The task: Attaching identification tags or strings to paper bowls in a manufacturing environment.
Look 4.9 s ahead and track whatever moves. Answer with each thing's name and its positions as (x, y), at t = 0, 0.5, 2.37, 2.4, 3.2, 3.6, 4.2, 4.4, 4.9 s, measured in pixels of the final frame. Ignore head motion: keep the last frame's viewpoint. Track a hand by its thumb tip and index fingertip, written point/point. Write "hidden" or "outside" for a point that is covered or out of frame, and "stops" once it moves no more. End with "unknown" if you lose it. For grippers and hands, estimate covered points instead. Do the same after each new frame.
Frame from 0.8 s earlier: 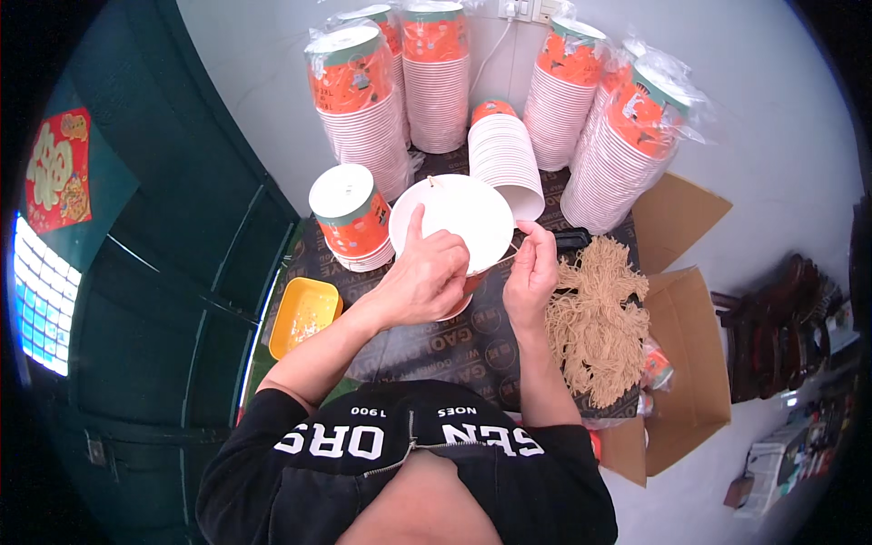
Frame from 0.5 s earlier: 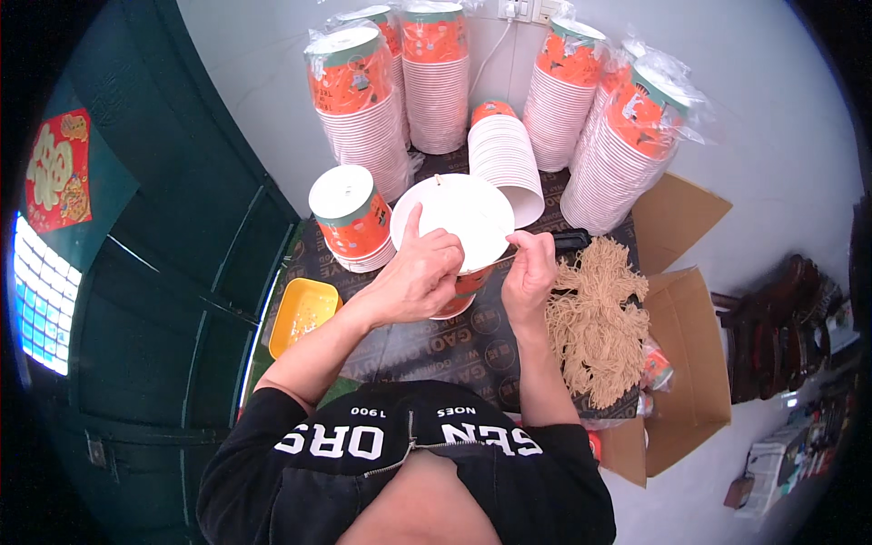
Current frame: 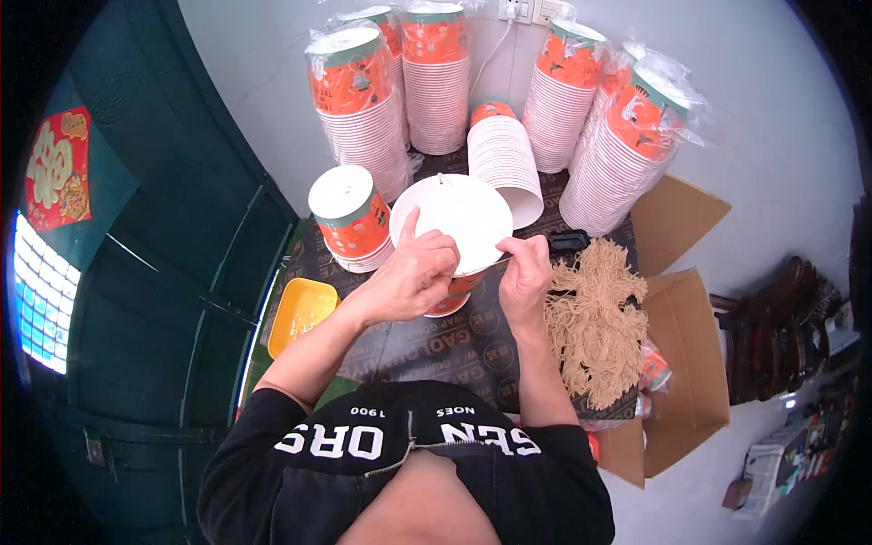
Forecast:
orange paper bowl with string handle: (451, 237) (444, 244) (364, 241) (364, 239) (264, 182) (327, 185) (341, 203) stops
orange paper bowl with green base: (448, 300) (448, 300) (448, 300) (448, 300) (448, 300) (448, 300) (448, 300) (448, 300) (429, 260)
left hand: (440, 280)/(436, 281) (424, 266)/(426, 259) (331, 289)/(294, 229) (333, 292)/(295, 230) (300, 210)/(258, 157) (363, 211)/(354, 158) (390, 249)/(394, 223) (414, 276)/(423, 256) (432, 300)/(436, 280)
right hand: (514, 251)/(503, 241) (505, 258)/(495, 254) (444, 284)/(434, 283) (443, 284)/(433, 283) (443, 302)/(434, 300) (464, 302)/(452, 303) (496, 256)/(495, 247) (521, 228)/(522, 215) (511, 190)/(510, 189)

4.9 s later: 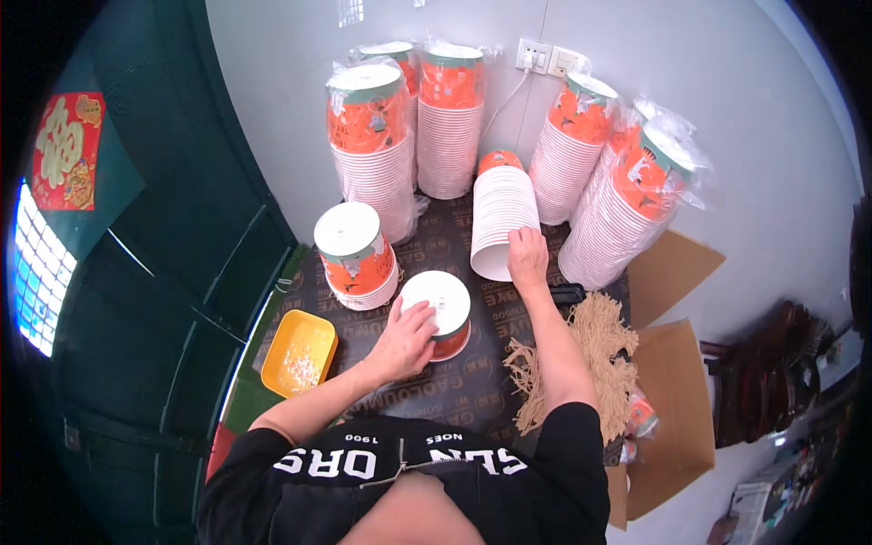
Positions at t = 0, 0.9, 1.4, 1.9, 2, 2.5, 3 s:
orange printed paper bowl: (505, 251) (500, 278) (490, 266) (437, 266) (429, 269) (410, 269) (432, 291)
orange paper bowl with green base: (435, 315) (428, 327) (423, 342) stops
left hand: (429, 345)/(435, 327) (413, 351)/(417, 341) (399, 313)/(400, 288) (373, 275)/(378, 266) (367, 275)/(367, 276) (361, 285)/(354, 291) (330, 290)/(325, 269)
right hand: (513, 242)/(513, 241) (539, 254)/(546, 254) (544, 254)/(552, 268) (498, 272)/(496, 279) (487, 280)/(484, 281) (476, 301)/(467, 288) (472, 318)/(464, 314)

